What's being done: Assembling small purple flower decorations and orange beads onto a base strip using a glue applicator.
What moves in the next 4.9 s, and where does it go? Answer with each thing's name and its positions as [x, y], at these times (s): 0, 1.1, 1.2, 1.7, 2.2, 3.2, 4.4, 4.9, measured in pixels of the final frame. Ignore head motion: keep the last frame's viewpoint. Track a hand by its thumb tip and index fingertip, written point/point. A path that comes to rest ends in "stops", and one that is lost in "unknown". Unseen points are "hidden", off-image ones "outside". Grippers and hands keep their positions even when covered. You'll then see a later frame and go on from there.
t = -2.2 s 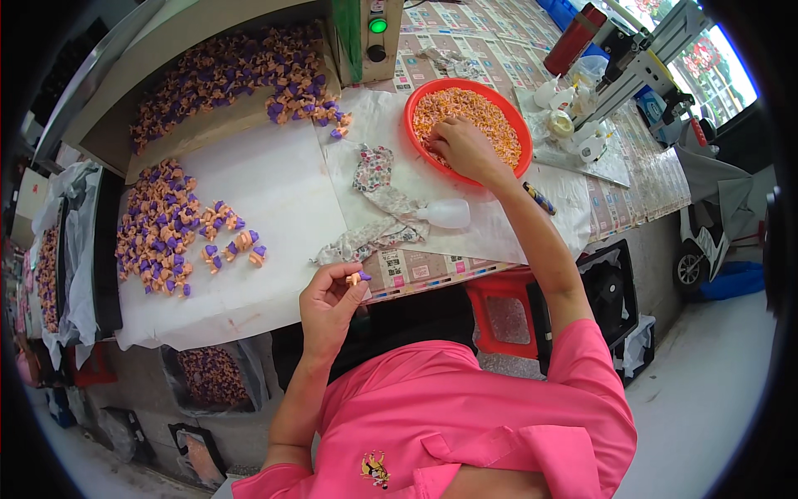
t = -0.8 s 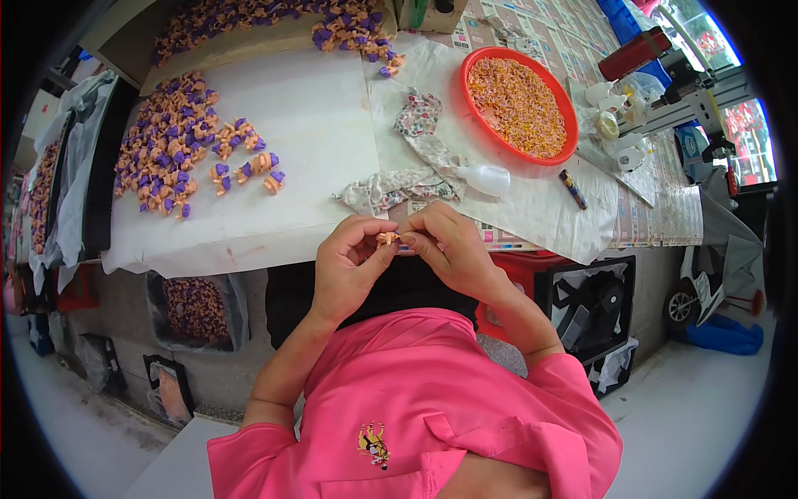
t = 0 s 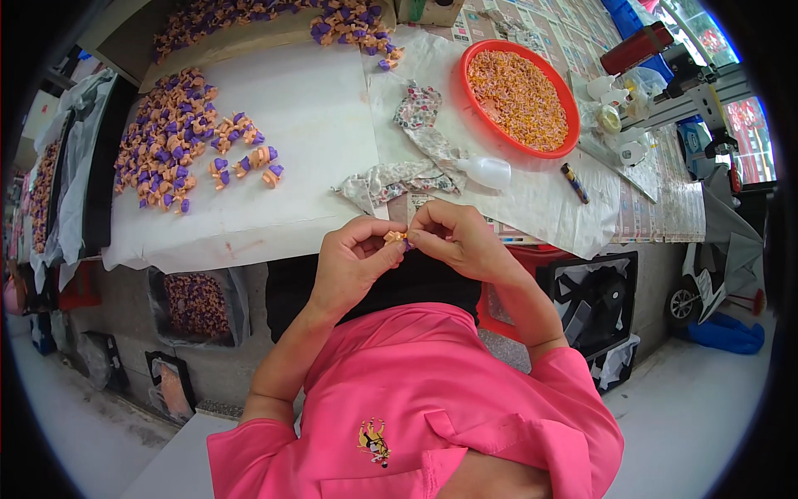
purple and peach toy figure: [397, 238] [399, 249] [400, 249] [401, 250] [396, 246] [377, 239] [307, 172] [274, 139]
left hand: [402, 244]/[404, 226] [405, 252]/[413, 231] [406, 253]/[415, 232] [410, 255]/[420, 233] [405, 251]/[413, 228] [379, 242]/[387, 216] [318, 167]/[328, 145] [300, 118]/[309, 105]
right hand: [415, 236]/[418, 236] [421, 253]/[429, 244] [423, 253]/[430, 243] [425, 252]/[426, 235] [423, 243]/[418, 228] [395, 233]/[394, 224] [513, 168]/[520, 144] [513, 166]/[525, 137]

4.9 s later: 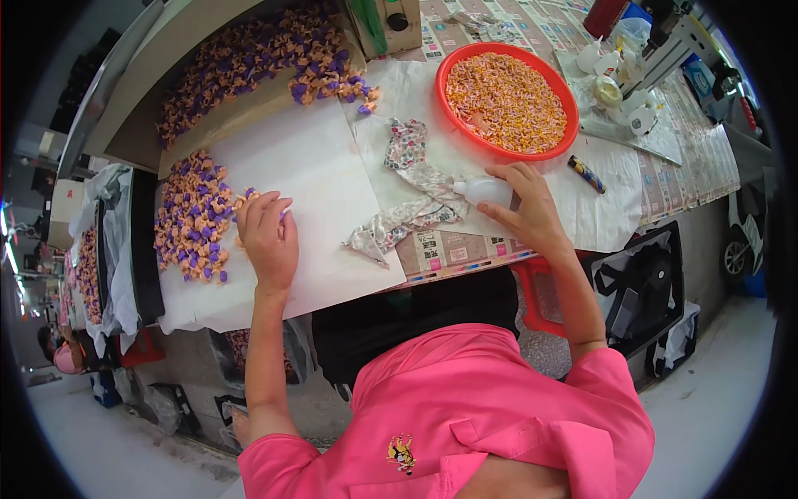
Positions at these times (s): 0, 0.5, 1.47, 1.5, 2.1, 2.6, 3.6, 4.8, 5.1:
white plastic glue bottle: [486, 191] [492, 208] [444, 276] [442, 277] [432, 285] [433, 287] [464, 203] [452, 218] [452, 218]
purple and peach toy figure: [369, 101] [370, 99] [390, 263] [391, 264] [398, 265] [400, 266] [396, 263] [387, 292] [460, 239]
left hand: [284, 214]/[286, 204] [361, 111]/[359, 101] [365, 286]/[365, 271] [366, 285]/[365, 271] [373, 285]/[370, 270] [375, 288]/[373, 273] [393, 275]/[391, 259] [421, 298]/[413, 281] [491, 251]/[486, 231]
right hand: [487, 207]/[494, 173] [487, 220]/[495, 198] [428, 294]/[442, 264] [428, 294]/[442, 265] [417, 301]/[429, 275] [417, 301]/[431, 275] [471, 199]/[476, 182] [481, 247]/[478, 242] [523, 257]/[523, 249]

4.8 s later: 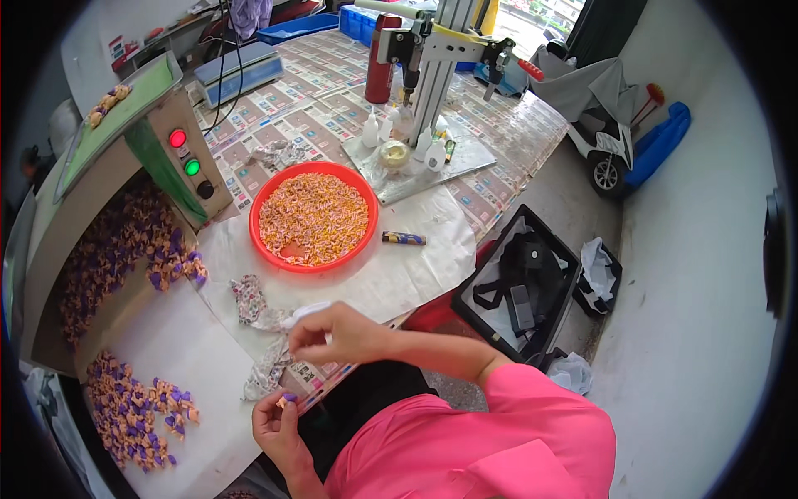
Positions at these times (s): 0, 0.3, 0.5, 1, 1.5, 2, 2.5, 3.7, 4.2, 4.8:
purple and peach toy figure: [287, 399] [314, 346] [293, 374] [280, 402] [285, 403] [286, 403] [288, 402] [286, 402] [286, 404] [259, 404]
left hand: [290, 403]/[279, 393] [318, 350]/[308, 337] [297, 380]/[288, 366] [284, 408]/[275, 399] [286, 407]/[279, 399] [289, 410]/[280, 401] [288, 411]/[282, 403] [288, 410]/[280, 402] [287, 411]/[279, 404] [256, 408]/[254, 393]
right hand: [302, 354]/[300, 350] [340, 346]/[337, 340] [315, 377]/[313, 373] [291, 400]/[290, 395] [293, 401]/[292, 397] [296, 402]/[292, 397] [297, 404]/[295, 398] [299, 402]/[289, 394] stops

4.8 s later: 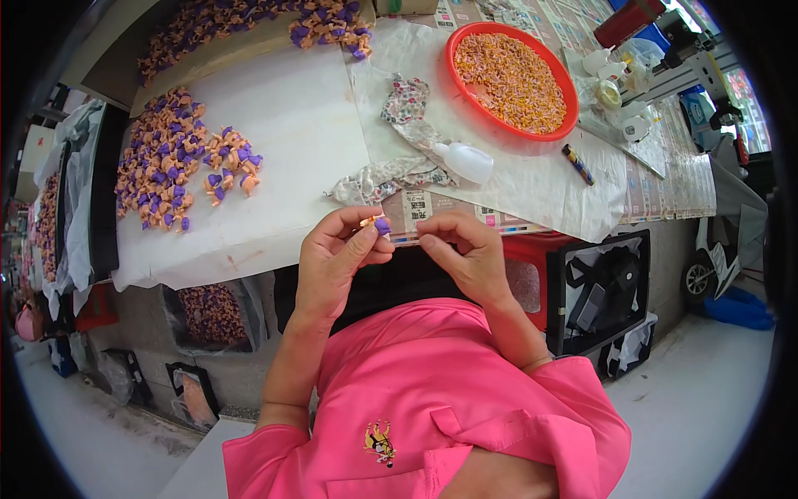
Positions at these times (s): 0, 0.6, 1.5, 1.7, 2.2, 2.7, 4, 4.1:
purple and peach toy figure: [377, 225] [389, 244] [393, 251] [391, 253] [396, 260] [406, 260] [413, 255] [413, 255]
left hand: [371, 228]/[375, 209] [387, 245]/[391, 227] [393, 252]/[400, 234] [393, 255]/[398, 235] [398, 263]/[403, 242] [404, 267]/[407, 254] [412, 263]/[412, 247] [412, 261]/[411, 245]
right hand: [425, 242]/[423, 230] [406, 244]/[406, 234] [411, 251]/[413, 247] [409, 253]/[413, 249] [411, 263]/[416, 256] [418, 268]/[423, 257] [424, 262]/[427, 249] [424, 260]/[427, 249]

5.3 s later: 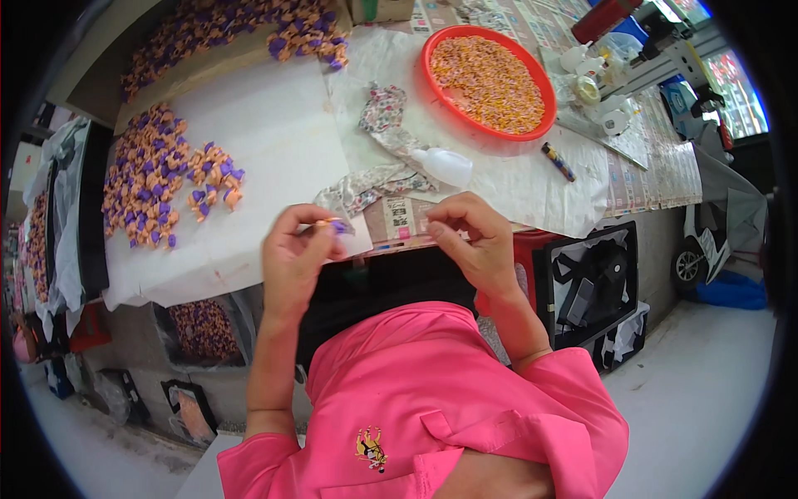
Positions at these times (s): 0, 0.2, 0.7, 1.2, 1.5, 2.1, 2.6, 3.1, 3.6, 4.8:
white plastic glue bottle: [445, 166] [445, 166] [444, 161] [447, 176] [478, 174] [456, 238] [447, 239] [445, 239] [451, 232] [440, 172]
purple and peach toy figure: [332, 226] [260, 203] [248, 203] [236, 203] stops
purple and peach toy figure: [337, 59] [337, 59] [337, 59] [333, 47] [347, 86] [366, 227] [371, 230] [370, 232] [370, 231] [380, 249]
left hand: [327, 227]/[326, 216] [265, 203]/[262, 192] [295, 92]/[293, 82] [341, 62]/[336, 54] [342, 88]/[338, 75] [352, 236]/[350, 221] [362, 237]/[357, 220] [361, 238]/[357, 222] [360, 237]/[358, 223] [380, 254]/[383, 233]
right hand: [433, 231]/[431, 216] [471, 190]/[473, 177] [454, 163]/[463, 139] [439, 187]/[453, 159] [464, 184]/[476, 160] [423, 257]/[442, 224] [412, 260]/[433, 223] [410, 259]/[430, 223] [421, 247]/[437, 219] [482, 93]/[476, 85]

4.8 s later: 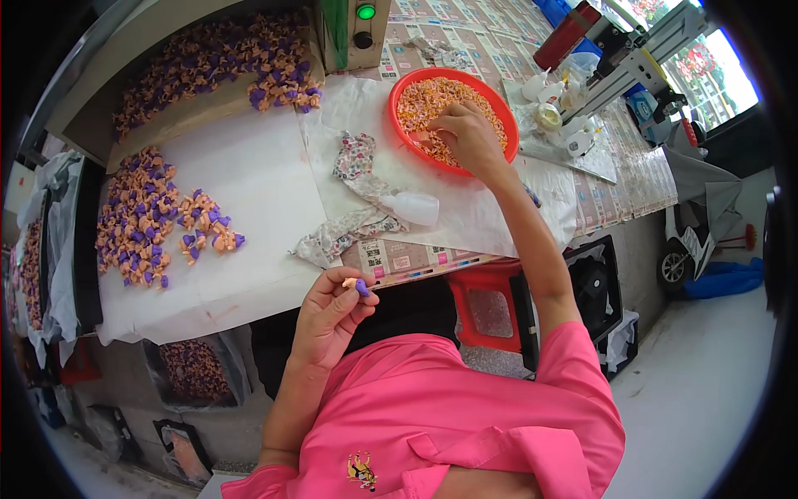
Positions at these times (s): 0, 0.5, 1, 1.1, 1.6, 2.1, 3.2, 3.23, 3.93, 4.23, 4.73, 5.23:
purple and peach toy figure: [357, 286] [338, 298] [346, 299] [345, 301] [349, 306] [351, 309] [364, 310] [364, 310] [364, 308] [360, 306] [346, 305] [332, 300]
left hand: [351, 290]/[353, 272] [336, 303]/[337, 284] [344, 300]/[345, 283] [345, 303]/[345, 285] [349, 310]/[348, 292] [352, 314]/[351, 295] [370, 319]/[366, 301] [370, 319]/[366, 301] [367, 317]/[363, 300] [362, 314]/[359, 296] [345, 310]/[346, 291] [330, 302]/[335, 290]
right hand: [441, 134]/[435, 127] [423, 140]/[421, 134] [363, 299]/[362, 290] [363, 302]/[361, 292] [366, 304]/[362, 294] [365, 305]/[365, 299] [381, 314]/[383, 302] [381, 314]/[384, 302] [378, 311]/[375, 293] [373, 309]/[371, 292] [362, 314]/[358, 296] [361, 308]/[356, 291]

